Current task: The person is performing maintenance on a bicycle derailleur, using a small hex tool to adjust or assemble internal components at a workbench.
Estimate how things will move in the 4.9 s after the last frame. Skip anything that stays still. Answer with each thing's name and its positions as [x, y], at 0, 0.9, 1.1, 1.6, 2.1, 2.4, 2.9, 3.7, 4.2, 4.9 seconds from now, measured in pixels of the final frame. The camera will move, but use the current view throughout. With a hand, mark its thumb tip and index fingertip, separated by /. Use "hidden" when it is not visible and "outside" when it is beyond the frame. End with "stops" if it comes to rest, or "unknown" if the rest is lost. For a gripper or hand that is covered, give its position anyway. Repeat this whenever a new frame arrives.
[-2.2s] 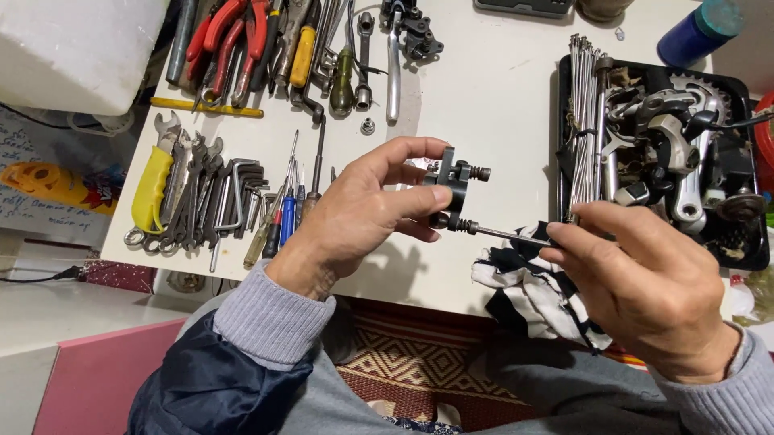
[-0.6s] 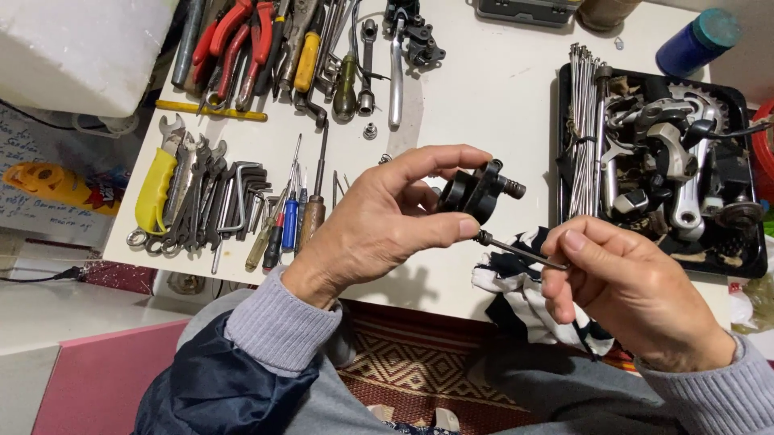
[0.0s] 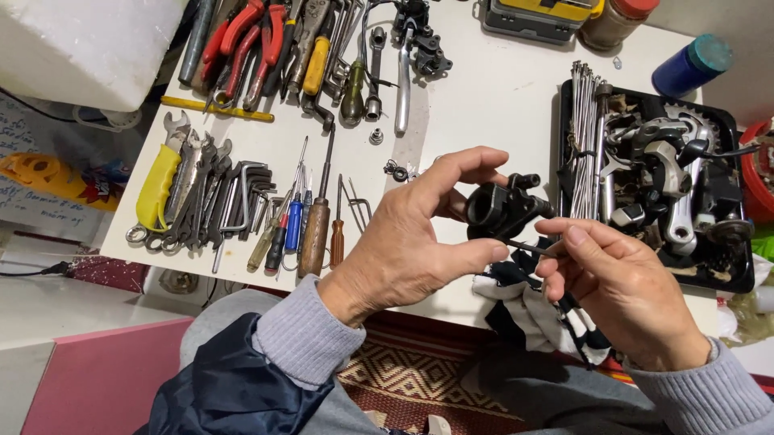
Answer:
black brake caliper body with two bolts: [502, 210] [491, 194] [476, 175] [478, 201] [479, 203] [481, 210] [484, 201] [473, 195] [484, 202] [485, 196]
L-shaped hex key: [530, 248] [523, 257] [522, 268] [548, 221] [546, 224] [543, 228] [551, 226] [553, 209] [558, 230] [562, 216]
left hand: [499, 249]/[505, 161] [489, 219]/[496, 165] [473, 197]/[477, 141] [473, 197]/[476, 165] [481, 202]/[481, 172] [485, 217]/[487, 177] [482, 214]/[488, 165] [474, 201]/[474, 160] [482, 212]/[488, 170] [483, 207]/[487, 166]
right hand: [570, 231]/[535, 228] [553, 272]/[540, 272] [550, 276]/[539, 279] [574, 243]/[569, 231] [566, 247]/[571, 235] [565, 248]/[563, 234] [591, 241]/[568, 232] [567, 262]/[578, 209] [618, 223]/[584, 238] [587, 235]/[591, 222]

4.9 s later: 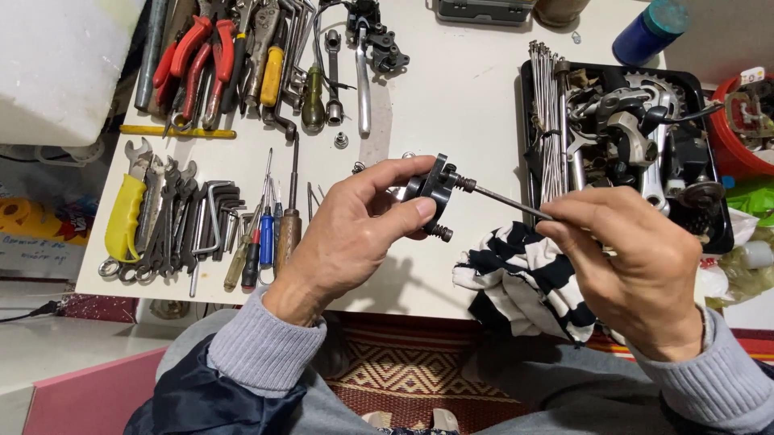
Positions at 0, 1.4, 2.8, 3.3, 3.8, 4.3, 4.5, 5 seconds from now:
L-shaped hex key: [515, 204] [510, 207] [510, 215] [513, 215] [488, 241] [493, 243] stops
right hand: [541, 221]/[543, 207] [536, 224]/[548, 208] [534, 235]/[531, 229] [536, 233]/[543, 230] [517, 261]/[521, 254] [522, 252]/[529, 243] [527, 248]/[528, 247] [524, 248]/[515, 247]

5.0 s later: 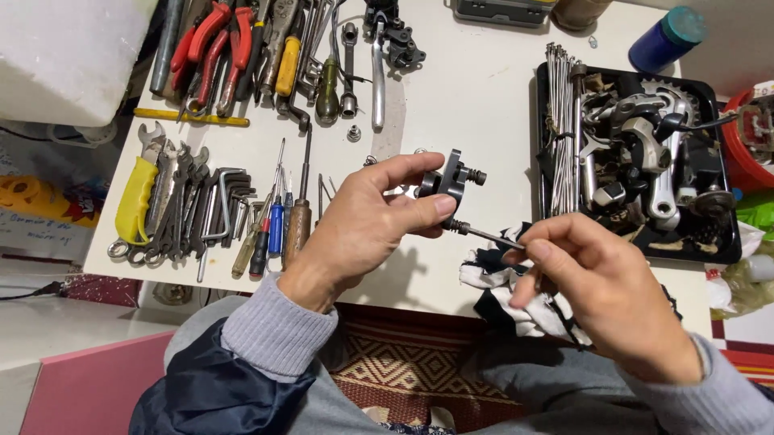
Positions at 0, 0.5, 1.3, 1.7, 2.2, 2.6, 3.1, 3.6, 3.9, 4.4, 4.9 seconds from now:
black brake caliper body with two bolts: [447, 188] [443, 189] [446, 188] [446, 179] [451, 168] [463, 184] [448, 178] [437, 171] [438, 173] [444, 177] [449, 185]
L-shaped hex key: [501, 240] [500, 235] [512, 238] [511, 227] [513, 222] [519, 246] [517, 235] [508, 218] [500, 221] [508, 226] [544, 193]
left hand: [448, 204]/[444, 157] [446, 200]/[443, 161] [447, 197]/[444, 157] [449, 199]/[446, 152] [457, 200]/[445, 131] [462, 222]/[464, 143] [449, 200]/[451, 150] [443, 189]/[437, 139] [444, 192]/[439, 144] [450, 199]/[446, 146] [451, 198]/[447, 153]
right hand: [532, 244]/[523, 243] [527, 279]/[531, 231] [535, 253]/[533, 228] [540, 257]/[522, 222] [532, 270]/[541, 219] [556, 217]/[530, 251] [533, 245]/[533, 219] [532, 267]/[530, 213] [535, 258]/[528, 218] [539, 243]/[525, 226] [570, 207]/[564, 195]

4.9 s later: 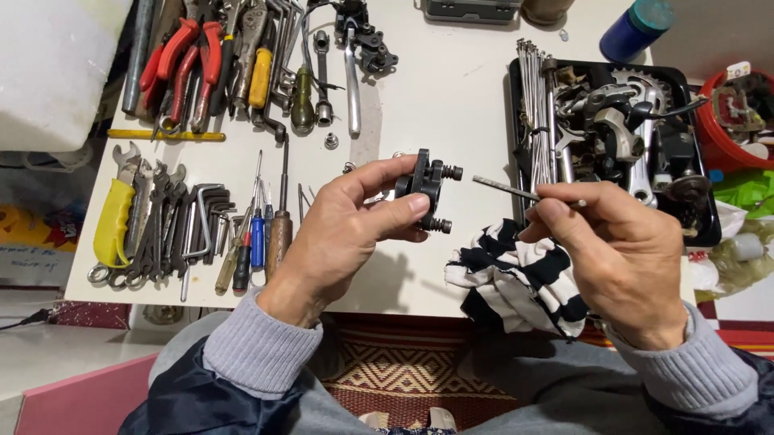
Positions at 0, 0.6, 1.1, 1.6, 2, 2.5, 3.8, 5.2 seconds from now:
black brake caliper body with two bolts: [423, 190] [428, 199] [432, 202] [433, 200] [438, 200] [434, 195] [441, 205] [421, 201]
L-shaped hex key: [518, 192] [502, 202] [501, 207] [510, 212] [516, 204] [515, 207] [509, 214] [485, 242]
left hand: [424, 203]/[420, 158] [433, 213]/[432, 169] [437, 222]/[437, 174] [435, 223]/[439, 173] [441, 223]/[442, 180] [432, 218]/[436, 178] [441, 224]/[445, 185] [431, 212]/[426, 171]
right hand: [543, 205]/[537, 193] [531, 221]/[528, 204] [527, 230]/[526, 206] [532, 226]/[527, 195] [538, 218]/[544, 204] [518, 261]/[535, 211] [532, 227]/[537, 217] [509, 251]/[510, 240]

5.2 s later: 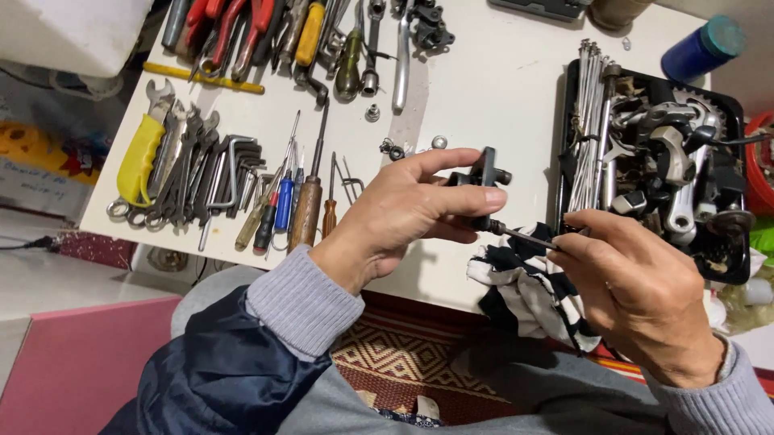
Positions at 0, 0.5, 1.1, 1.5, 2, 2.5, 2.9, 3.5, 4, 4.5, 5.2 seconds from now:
black brake caliper body with two bolts: [480, 186] [477, 194] [498, 193] [497, 189] [500, 194] [501, 197] [484, 201] [472, 204] [456, 193] [452, 194] [441, 192]
L-shaped hex key: [532, 240] [531, 242] [544, 234] [547, 238] [550, 246] [539, 247] [525, 252] [504, 253] [486, 239] stops
left hand: [499, 198]/[484, 158] [500, 194]/[482, 170] [493, 171]/[514, 182] [507, 220]/[512, 165] [504, 229]/[511, 158] [503, 236]/[511, 159] [489, 237]/[481, 163] [499, 230]/[493, 194] [479, 215]/[478, 180] [470, 220]/[475, 181] [479, 218]/[461, 177]
right hand: [556, 254]/[560, 242] [547, 257]/[548, 251] [552, 251]/[547, 250] [552, 255]/[549, 252] [562, 263]/[547, 249] [552, 264]/[541, 257] [539, 268]/[528, 265] [517, 264]/[512, 262] [500, 251]/[497, 246] [499, 250]/[497, 245] [502, 245]/[502, 237]

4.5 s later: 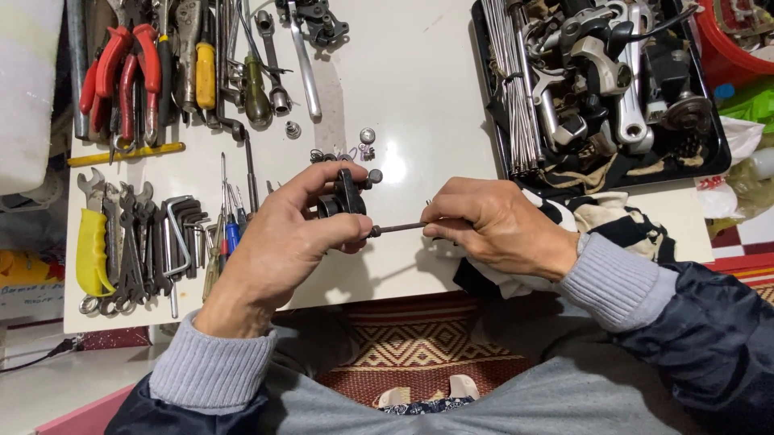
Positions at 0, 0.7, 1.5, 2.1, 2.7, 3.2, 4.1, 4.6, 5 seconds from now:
black brake caliper body with two bolts: [343, 201] [338, 201] [262, 180] [239, 174] [253, 181] [266, 172] [302, 168] [203, 135] [205, 135]
L-shaped hex key: [405, 227] [404, 223] [431, 216] [416, 220] stops
small metal lever arm with ring end: [347, 164] [347, 164] [347, 164] [347, 164] [356, 164] [364, 164] [407, 167] stops
left hand: [366, 222]/[368, 177] [377, 216]/[360, 175] [262, 146]/[262, 147] [204, 131]/[242, 135] [211, 133]/[280, 134] [225, 135]/[268, 121] [268, 130]/[303, 130] [148, 118]/[182, 112] [151, 126]/[190, 122]
right hand: [426, 233]/[425, 228] [427, 228]/[426, 219] [450, 218]/[462, 216] [404, 203]/[411, 183] [360, 174]/[348, 169] [364, 170]/[352, 162] [410, 176]/[411, 173] [418, 179]/[412, 170] [405, 169]/[410, 162]

